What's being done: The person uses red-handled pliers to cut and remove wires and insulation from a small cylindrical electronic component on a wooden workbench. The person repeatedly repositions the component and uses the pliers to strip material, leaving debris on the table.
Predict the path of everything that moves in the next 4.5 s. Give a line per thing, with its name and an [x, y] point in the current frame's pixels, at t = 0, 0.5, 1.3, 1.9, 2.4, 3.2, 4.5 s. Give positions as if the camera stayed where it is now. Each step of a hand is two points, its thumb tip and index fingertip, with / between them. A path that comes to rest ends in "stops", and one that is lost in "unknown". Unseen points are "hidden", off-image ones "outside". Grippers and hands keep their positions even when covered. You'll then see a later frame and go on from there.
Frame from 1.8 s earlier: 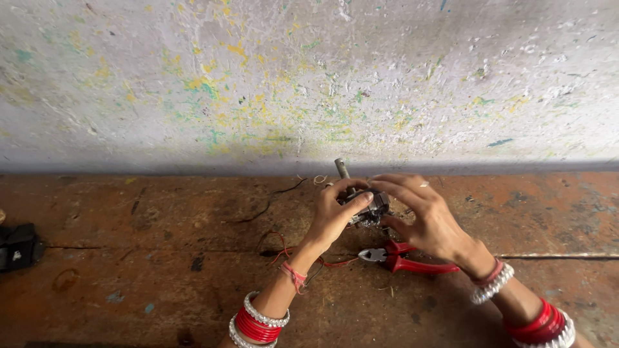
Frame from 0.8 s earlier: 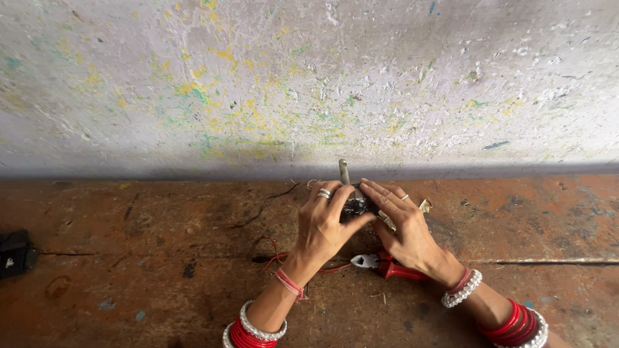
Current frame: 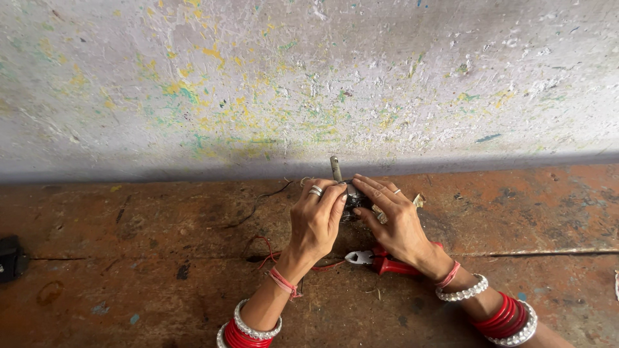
left hand: [344, 194]/[342, 187] [347, 197]/[343, 189] [349, 195]/[341, 192] [356, 209]/[336, 191] [351, 205]/[336, 193] [342, 203]/[333, 195] [337, 200]/[332, 194]
right hand: [356, 214]/[356, 179] [365, 212]/[360, 180] [369, 208]/[358, 179] [370, 211]/[357, 183] [367, 213]/[355, 183] [357, 221]/[353, 184] [347, 212]/[352, 181]

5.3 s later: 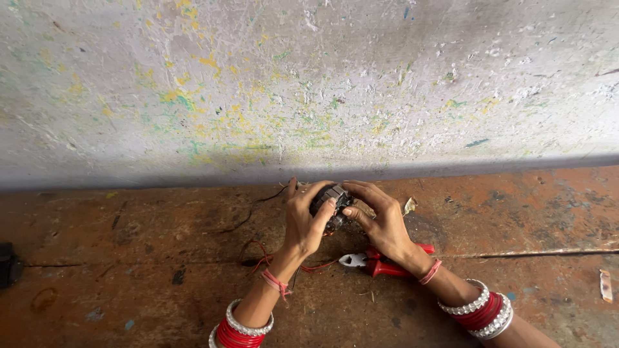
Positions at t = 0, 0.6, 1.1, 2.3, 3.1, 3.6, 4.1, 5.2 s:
motor stator with metal shaft and wires: [332, 205] [332, 205] [333, 206] [350, 220] [341, 208] stops
left hand: [329, 198]/[330, 185] [340, 202]/[329, 189] [361, 211]/[327, 190] [366, 231]/[350, 200] [349, 205]/[337, 189] [354, 212]/[339, 191] [353, 216]/[340, 193] [341, 206]/[340, 189]
right hand: [342, 216]/[343, 185] [344, 206]/[341, 181] [350, 199]/[339, 182] [385, 174]/[358, 181] [354, 202]/[349, 184] [355, 207]/[348, 186] [354, 198]/[347, 186] [401, 270]/[375, 236]

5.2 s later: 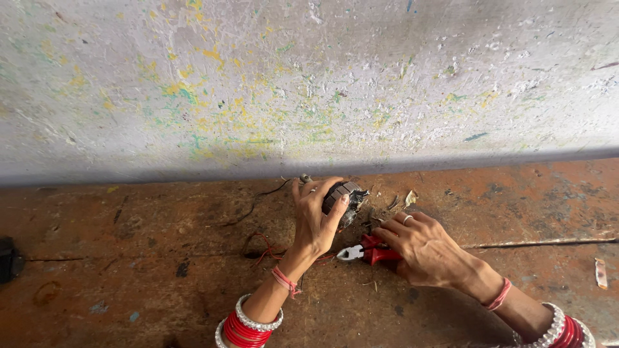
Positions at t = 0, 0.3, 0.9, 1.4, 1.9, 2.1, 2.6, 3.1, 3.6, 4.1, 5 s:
motor stator with metal shaft and wires: [343, 203] [345, 204] [341, 207] [332, 213] [330, 213] [333, 211] [334, 217] [329, 215] [333, 212] [339, 203] [338, 204]
red-handled pliers: [375, 251] [394, 243] [395, 230] [386, 238] [383, 240] [383, 239] [385, 247] [375, 246] [375, 237] [383, 227] [381, 232]
left hand: [345, 198]/[342, 182] [330, 189]/[323, 179] [322, 190]/[325, 194] [302, 182]/[312, 188] [302, 182]/[311, 188] [304, 183]/[313, 191] [307, 183]/[316, 192] [306, 182]/[315, 192] [309, 181]/[314, 189] [298, 175]/[298, 181] [323, 185]/[326, 190]
right hand: [403, 261]/[377, 228] [405, 245]/[402, 230] [397, 238]/[409, 257] [385, 247]/[400, 265] [383, 249]/[397, 268] [382, 250]/[396, 268] [388, 266]/[395, 264] [391, 273]/[378, 259] [390, 257]/[378, 249] [394, 253]/[386, 244] [396, 260]/[377, 242]

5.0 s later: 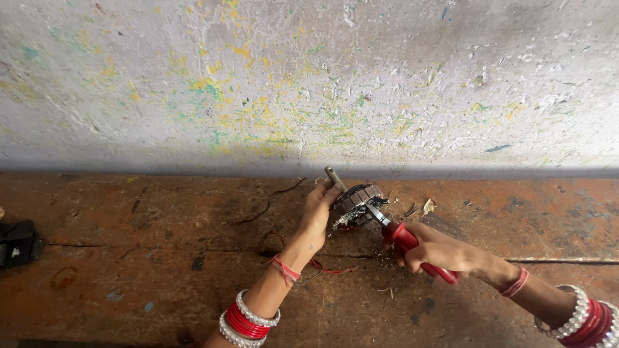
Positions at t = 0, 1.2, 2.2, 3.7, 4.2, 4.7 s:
red-handled pliers: [400, 236] [408, 245] stops
right hand: [413, 265]/[394, 246] [408, 258]/[420, 271] [406, 256]/[421, 269] [405, 255]/[426, 268] [405, 257]/[422, 270] [409, 254]/[407, 261]

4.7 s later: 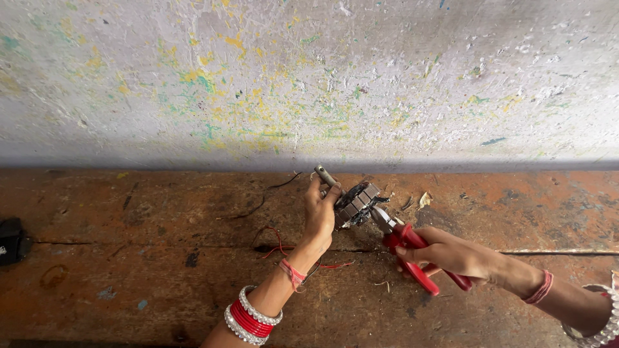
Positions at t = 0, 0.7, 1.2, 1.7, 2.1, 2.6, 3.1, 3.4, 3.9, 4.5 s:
red-handled pliers: [402, 240] [403, 242] [408, 246] [403, 247] [407, 236] [410, 250] [403, 250] [411, 240] [408, 247] [410, 255]
right hand: [405, 248]/[404, 255] [402, 254]/[407, 266] [407, 256]/[409, 265] [408, 275]/[398, 260] [412, 258]/[402, 246] [409, 282]/[414, 275] [413, 247]/[413, 237] [410, 254]/[418, 256] [407, 259]/[426, 276] [416, 289]/[413, 273]

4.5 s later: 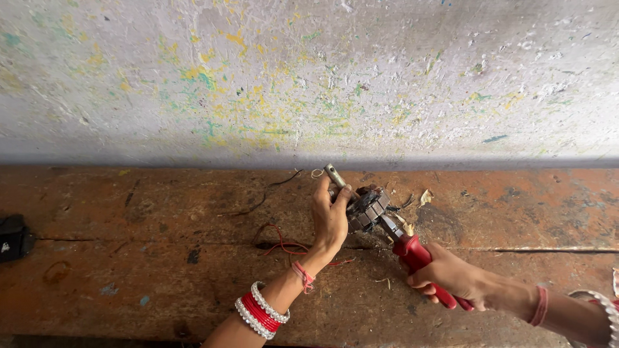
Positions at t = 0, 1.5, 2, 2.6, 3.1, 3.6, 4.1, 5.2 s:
motor stator with metal shaft and wires: [368, 209] [368, 208] [362, 200] [353, 200] [353, 210] [357, 216] [368, 204] [366, 203]
red-handled pliers: [412, 252] [415, 243] [406, 236] [418, 240] [412, 250] [417, 249] stops
left hand: [348, 187]/[346, 188] [345, 187]/[344, 185] [341, 184]/[342, 184] [332, 183]/[336, 184] [340, 188]/[342, 188] [341, 189]/[344, 197] [380, 211]/[366, 175] [354, 187]/[358, 176]
right hand: [418, 286]/[415, 271] [420, 274]/[424, 272] [426, 264]/[411, 272] [418, 254]/[428, 240] [408, 266]/[416, 233] [367, 218]/[369, 186] [378, 207]/[376, 183] [372, 197]/[369, 173]

